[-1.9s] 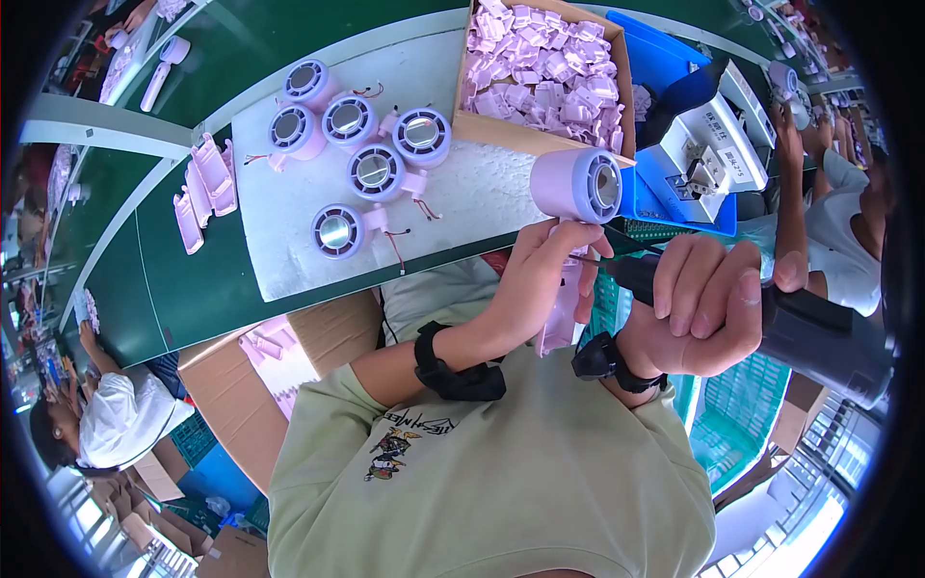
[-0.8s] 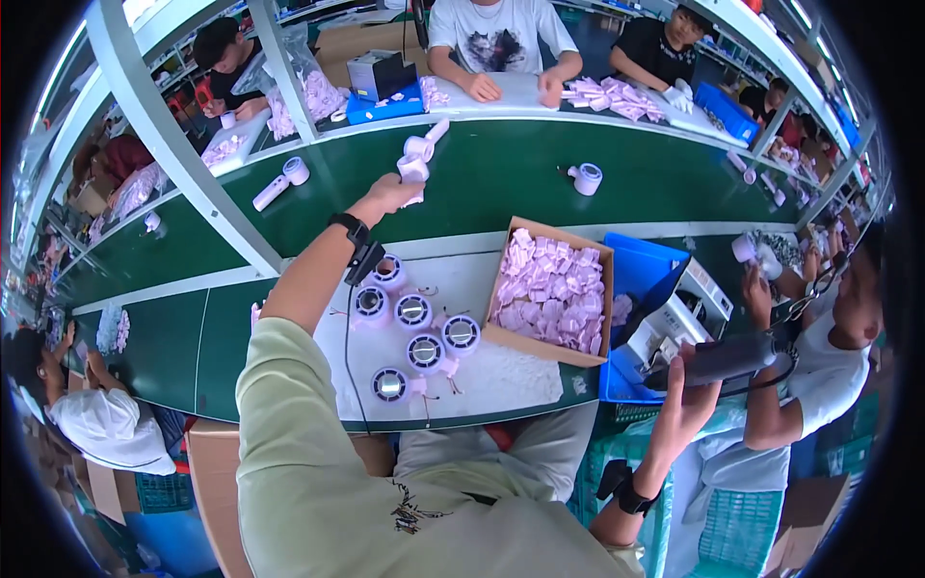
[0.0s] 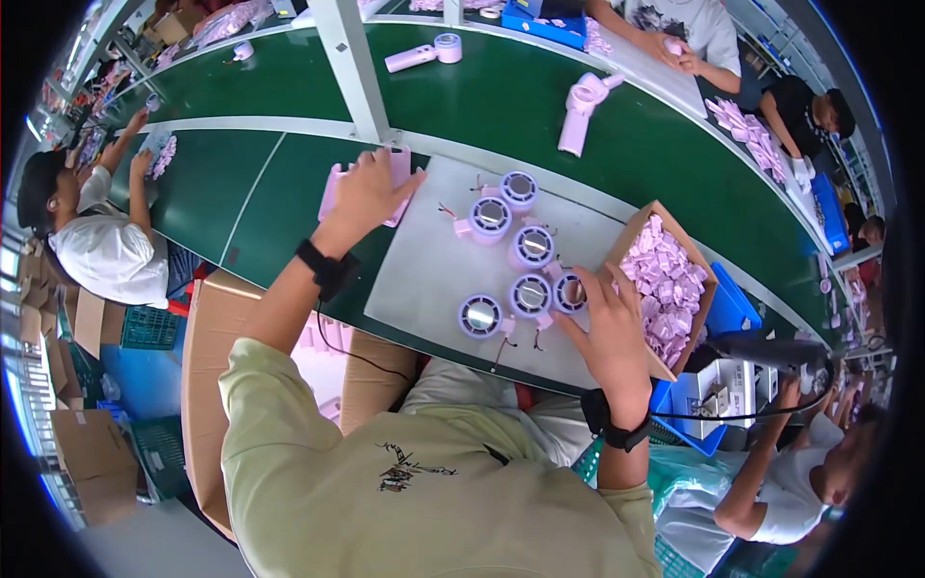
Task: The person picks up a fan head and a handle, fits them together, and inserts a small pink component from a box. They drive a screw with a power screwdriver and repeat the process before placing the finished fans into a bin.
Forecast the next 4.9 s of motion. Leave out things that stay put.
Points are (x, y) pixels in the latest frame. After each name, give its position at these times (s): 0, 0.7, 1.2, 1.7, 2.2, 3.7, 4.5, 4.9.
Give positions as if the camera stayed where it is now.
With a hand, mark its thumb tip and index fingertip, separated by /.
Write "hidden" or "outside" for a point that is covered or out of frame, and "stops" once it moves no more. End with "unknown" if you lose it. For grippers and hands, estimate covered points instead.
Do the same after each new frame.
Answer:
black power screwdriver: (763, 350) (763, 350) (763, 350) (763, 350) (763, 350) (763, 350) (780, 435) (774, 436)
lilac fan head: (569, 292) (642, 343) (619, 366) (598, 315) (618, 316) (578, 288) (634, 356) (661, 365)
pink handle shell: (396, 181) (566, 380) (569, 404) (570, 378) (589, 388) (562, 373) (586, 408) (608, 416)
small pink plastic clip: hidden hidden hidden (661, 330) (596, 368) (546, 332) (572, 385) (595, 396)
left hand: (403, 175)/(377, 157) (554, 420)/(568, 401) (578, 404)/(580, 410) (554, 339)/(602, 357) (586, 378)/(613, 365) (539, 321)/(569, 329) (576, 372)/(583, 394) (605, 382)/(606, 405)
right hand: (570, 314)/(585, 273) (642, 386)/(652, 350) (627, 392)/(620, 361) (665, 334)/(666, 320) (608, 386)/(615, 356) (736, 381)/(781, 414) (773, 420)/(784, 420) (767, 429)/(772, 425)

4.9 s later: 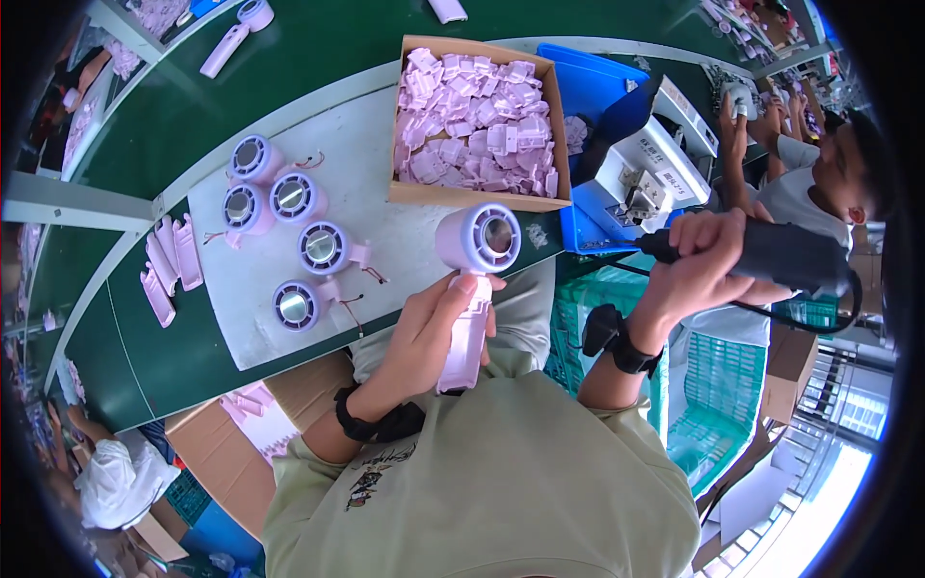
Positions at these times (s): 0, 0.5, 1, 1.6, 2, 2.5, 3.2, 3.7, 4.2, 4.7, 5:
black power screwdriver: (754, 251) (674, 374) (656, 398) (779, 368) (733, 282) (724, 192) (677, 144) stops
lilac fan head: (480, 238) (485, 241) (483, 245) (280, 76) (194, 83) stops
lilac fan head: (325, 247) (325, 247) (325, 247) (325, 247) (325, 247) (325, 247) (328, 251) (394, 206) (399, 257) (378, 262) (351, 261)
pink handle shell: (464, 341) (486, 337) (488, 344) (283, 174) (280, 52) stops
pink handle shell: (188, 253) (188, 253) (188, 253) (188, 253) (189, 250) (191, 246) (181, 300) (394, 340) (402, 330) (370, 370) (384, 366)
small pink plastic clip: (473, 293) (501, 283) (505, 284) hidden hidden hidden hidden hidden hidden hidden hidden
left hand: (467, 275)/(501, 289) (488, 258)/(525, 275) (490, 263)/(523, 275) (337, 84)/(351, 121) (230, 73)/(232, 103) (213, 241)/(195, 235) (201, 282)/(187, 258) (429, 320)/(438, 308) (428, 303)/(441, 294) (329, 323)/(431, 295) (381, 355)/(420, 278)
right hand: (735, 208)/(740, 196) (714, 323)/(728, 275) (696, 346)/(710, 303) (740, 326)/(740, 264) (656, 215)/(672, 193) (667, 150)/(684, 145) (357, 269)/(313, 245) (408, 239)/(407, 158) (422, 282)/(411, 219) (482, 98)/(466, 76) (494, 117)/(479, 95)

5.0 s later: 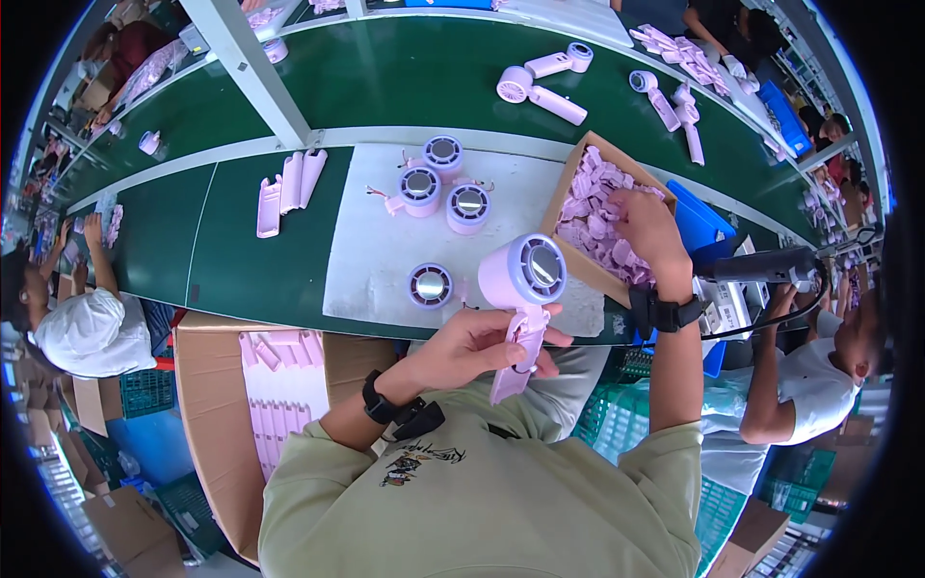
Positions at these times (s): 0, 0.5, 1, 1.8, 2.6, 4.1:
lilac fan head: (523, 272) (508, 238) (539, 229) (566, 279) (580, 310) (573, 321)
lilac fan head: (429, 285) (429, 285) (429, 285) (429, 285) (434, 285) (528, 42)
pink handle shell: (517, 357) (521, 320) (557, 289) (560, 347) (579, 371) (605, 370)
small pink plastic clip: hidden (630, 215) (557, 268) (566, 324) hidden (584, 351)
left hand: (520, 347)/(560, 309) (519, 310)/(542, 274) (562, 294)/(558, 260) (564, 329)/(577, 309) (466, 294)/(456, 247) (524, 98)/(525, 101)
right hand: (621, 223)/(617, 201) (628, 220)/(633, 205) (561, 284)/(572, 258) (586, 321)/(597, 299) (588, 346)/(560, 357) (587, 368)/(563, 376)

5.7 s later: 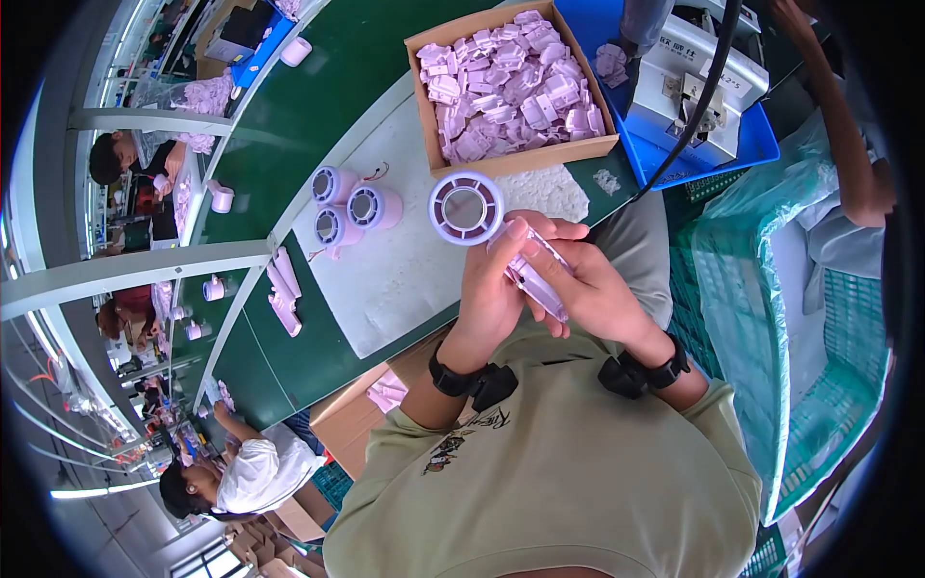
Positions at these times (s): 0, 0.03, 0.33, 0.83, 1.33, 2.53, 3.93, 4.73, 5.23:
black power screwdriver: (643, 22) (643, 22) (643, 22) (643, 22) (643, 22) (771, 266) (634, 352) (820, 266) (796, 186)
lilac fan head: (467, 208) (466, 213) (427, 238) (430, 243) (394, 195) (450, 194) (449, 220) (319, 75) (314, 54)
pink handle shell: (538, 280) (539, 281) (529, 261) (508, 239) (461, 288) (502, 301) (498, 325) (359, 148) (310, 101)
small pink plastic clip: (515, 256) (518, 256) (496, 252) (496, 231) (447, 239) (522, 253) hidden (360, 112) hidden
left hand: (506, 223)/(548, 230) (508, 225)/(546, 234) (484, 233)/(521, 224) (481, 227)/(518, 205) (431, 212)/(455, 210) (515, 214)/(544, 220) (539, 234)/(563, 238) (355, 80)/(398, 83) (315, 91)/(323, 92)
right hand: (532, 249)/(524, 292) (531, 249)/(524, 292) (537, 260)/(543, 237) (513, 276)/(516, 254) outside (880, 275)/(844, 201) (759, 457)/(737, 372) (877, 269)/(850, 214) (739, 177)/(730, 152)

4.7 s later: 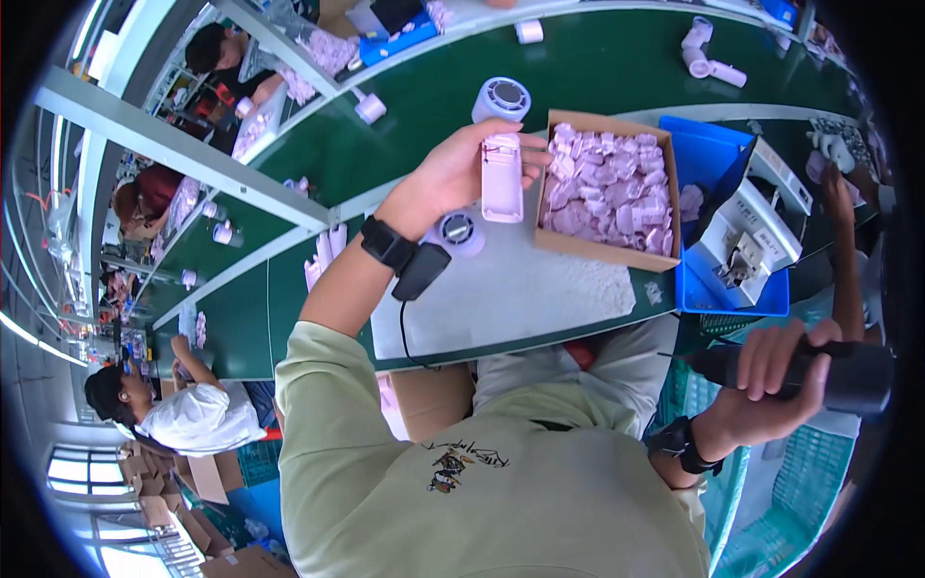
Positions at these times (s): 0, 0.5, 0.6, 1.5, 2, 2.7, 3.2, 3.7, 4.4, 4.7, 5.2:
black power screwdriver: (795, 371) (793, 327) (781, 293) (751, 166) stops
lilac fan head: (502, 104) (507, 86) stops
lilac fan head: (460, 233) (460, 233) (460, 233) (468, 234) (514, 274) (495, 288) (497, 272) (499, 264) (508, 253) (504, 256) (491, 265)
pink handle shell: (502, 179) (467, 142) stops
pink handle shell: (324, 253) (326, 248) (326, 247) (329, 239) (480, 347) (485, 356) (511, 347) (512, 328) (508, 314) (507, 326) (498, 334)
small pink plastic clip: hidden hidden hidden hidden hidden hidden (608, 198) (607, 191) (519, 289) (506, 315) (526, 295)
left hand: (512, 122)/(539, 143) (456, 106)/(455, 110) (410, 137)/(424, 131) (334, 236)/(320, 227) (495, 331)/(516, 331) (483, 351)/(541, 317) (510, 321)/(546, 294) (509, 299)/(530, 289) (493, 271)/(533, 267) (500, 272)/(536, 282) (493, 305)/(524, 296)
right hand: (833, 377)/(821, 344) (760, 310)/(758, 295) (745, 273)/(756, 250) (466, 258)/(459, 215) (546, 298)/(501, 273) (602, 202)/(586, 171) (611, 207)/(600, 187) (605, 201)/(603, 179) (526, 301)/(510, 276) (519, 327)/(497, 309) (532, 309)/(514, 271)

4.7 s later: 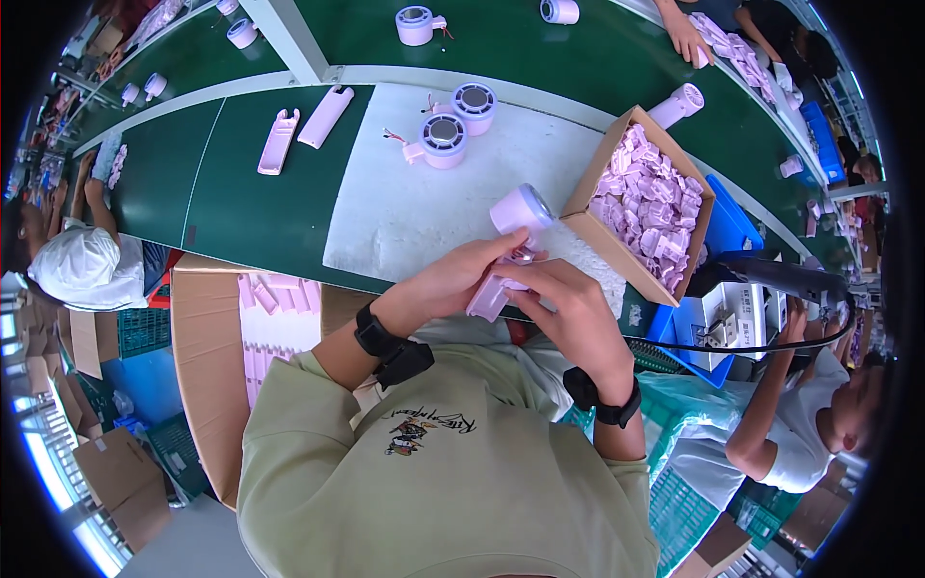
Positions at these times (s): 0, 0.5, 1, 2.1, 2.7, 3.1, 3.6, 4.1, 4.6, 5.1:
black power screwdriver: (781, 276) (781, 276) (781, 276) (781, 276) (781, 276) (781, 276) (781, 276) (776, 382) (787, 386) (782, 393)
lilac fan head: (522, 212) (507, 217) (504, 227) (502, 229) (495, 228) (534, 237) (524, 202) (531, 218) (566, 249) (588, 271)
pink handle shell: (494, 288) (486, 294) (483, 311) (487, 316) (497, 316) (536, 320) (543, 318) (516, 322) (530, 336) (540, 349)
small pink plastic clip: (513, 282) (547, 271) (514, 288) (490, 272) (501, 274) (515, 274) (539, 273) (522, 283) (539, 309) (554, 327)
left hand: (516, 229)/(542, 255) (500, 263)/(527, 265) (488, 269)/(509, 268) (492, 292)/(517, 267) (498, 268)/(525, 266) (543, 281)/(568, 261) (539, 240)/(569, 254) (527, 255)/(554, 273) (556, 285)/(567, 305) (582, 310)/(580, 329)
right hand: (519, 299)/(508, 271) (544, 287)/(548, 242) (510, 305)/(494, 254) (506, 289)/(502, 268) (505, 287)/(525, 256) (547, 287)/(513, 309) (733, 305)/(773, 319) (786, 343)/(788, 341) (790, 350)/(789, 350) (789, 348)/(784, 351)

